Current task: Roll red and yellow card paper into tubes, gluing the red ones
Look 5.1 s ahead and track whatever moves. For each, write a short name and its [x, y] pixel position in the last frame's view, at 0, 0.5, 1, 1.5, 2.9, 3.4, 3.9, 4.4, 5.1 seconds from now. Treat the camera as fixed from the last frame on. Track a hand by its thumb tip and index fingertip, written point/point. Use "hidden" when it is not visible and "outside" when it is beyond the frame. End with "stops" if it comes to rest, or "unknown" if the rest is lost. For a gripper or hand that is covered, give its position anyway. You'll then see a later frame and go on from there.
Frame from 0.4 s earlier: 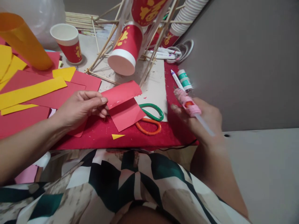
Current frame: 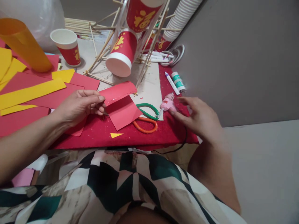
pink hot glue gun: [170, 105] [176, 110] stops
red card paper tube: [120, 103] [118, 102] [118, 104] [118, 100] [117, 99] [119, 95] [121, 96] stops
left hand: [105, 100]/[101, 103] [105, 101]/[101, 104] [106, 103]/[102, 105] [108, 103]/[105, 108] [108, 105]/[103, 105] [108, 103]/[101, 103] [107, 103]/[102, 101] [114, 106]/[115, 102] [116, 105]/[117, 99]
right hand: [168, 110]/[172, 101] [137, 115]/[134, 115] [139, 106]/[139, 107] [136, 102]/[136, 104] [139, 97]/[142, 94] [136, 93]/[134, 95] [132, 99]/[133, 98] [129, 103]/[129, 101] [128, 101]/[126, 96]

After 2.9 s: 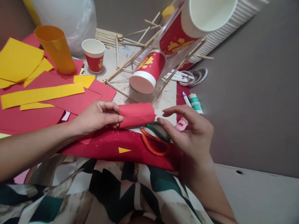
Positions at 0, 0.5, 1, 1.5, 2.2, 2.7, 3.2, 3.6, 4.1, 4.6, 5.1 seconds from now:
red card paper tube: [136, 115] [139, 112] [141, 114] [140, 116] [141, 115] [145, 121] [152, 122] [151, 117] [155, 117] [154, 115] [147, 110]
left hand: [126, 119]/[119, 118] [127, 118]/[119, 116] [126, 119]/[120, 114] [133, 123]/[134, 118] [136, 123]/[136, 116] [142, 135]/[140, 122] [152, 132]/[145, 125] [152, 129]/[137, 127] [154, 125]/[146, 118] [154, 122]/[148, 117] [146, 113]/[141, 111]
right hand: [160, 118]/[163, 116] [157, 113]/[153, 114] [152, 120]/[153, 118] [149, 123]/[149, 120] [149, 121]/[146, 114] [147, 132]/[145, 121] [152, 130]/[146, 118] [162, 121]/[154, 115] [167, 121]/[160, 115] [168, 121]/[159, 115] [175, 118]/[166, 113]

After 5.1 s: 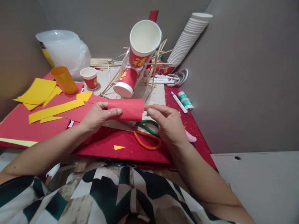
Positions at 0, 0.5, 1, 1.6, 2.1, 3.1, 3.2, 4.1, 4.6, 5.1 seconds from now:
red card paper tube: [126, 110] [131, 115] [134, 115] [122, 117] [120, 114] [144, 100] [147, 97] [135, 115] [127, 126] [125, 141]
left hand: [124, 111]/[123, 111] [130, 116]/[128, 118] [116, 111]/[119, 90] [115, 110]/[120, 104] [114, 107]/[117, 104] [116, 106]/[122, 100] [118, 107]/[123, 101] [106, 97]/[114, 103] [118, 126]/[122, 122] [112, 135]/[131, 127]
right hand: [144, 111]/[141, 110] [134, 116]/[134, 113] [146, 110]/[142, 107] [141, 108]/[134, 114] [138, 118]/[135, 106] [138, 114]/[140, 114] [139, 114]/[141, 112] unknown

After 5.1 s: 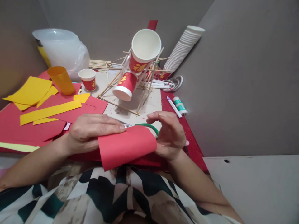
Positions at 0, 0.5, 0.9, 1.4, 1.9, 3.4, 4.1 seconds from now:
red card paper tube: [127, 147] [129, 150] [128, 150] [126, 150] [123, 147] [141, 115] [127, 115]
left hand: [114, 140]/[134, 132] [121, 146]/[136, 132] [123, 147]/[132, 141] [121, 143]/[130, 137] [120, 140]/[128, 136] [129, 138]/[133, 101] [133, 130]/[130, 110]

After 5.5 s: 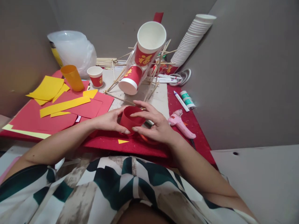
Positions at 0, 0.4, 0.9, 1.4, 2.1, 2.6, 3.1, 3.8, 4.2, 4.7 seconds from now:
red card paper tube: [132, 119] [130, 122] [127, 125] [132, 121] [147, 105] [136, 117] [125, 128] [123, 130] stops
left hand: [131, 135]/[138, 112] [124, 137]/[137, 111] [116, 134]/[133, 108] [120, 125]/[131, 104] [127, 121]/[119, 125] [84, 93]/[79, 98] [70, 110]/[70, 102] [55, 93]/[44, 88] [53, 91]/[45, 87] [68, 103]/[62, 102]
right hand: [133, 129]/[130, 117] [132, 131]/[128, 115] [133, 138]/[137, 101] [142, 119]/[141, 118] [161, 103]/[166, 101] [147, 117]/[148, 117] [134, 131]/[129, 132] [133, 133]/[127, 134] [132, 134]/[126, 135] [132, 135]/[125, 135]

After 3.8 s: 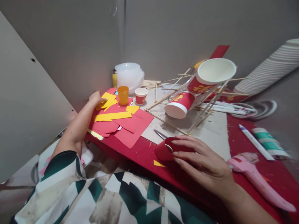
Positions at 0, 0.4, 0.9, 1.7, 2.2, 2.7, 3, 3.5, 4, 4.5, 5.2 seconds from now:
yellow card paper tube: [123, 96] [123, 96] [123, 96] [123, 96] [123, 96] [123, 96] [123, 96] [137, 105] [120, 93] [118, 95] [107, 89]
flat red card sheet: [127, 121] [127, 121] [127, 121] [128, 121] [125, 120] [136, 128] stops
left hand: [107, 101]/[101, 96] [106, 99]/[102, 96] [115, 110]/[111, 108] [134, 132]/[137, 123] [131, 116]/[133, 115] [138, 143]/[140, 140] [132, 118]/[137, 107] [134, 110]/[139, 102] [122, 97]/[122, 91] [120, 95]/[120, 92] [112, 88]/[105, 81]

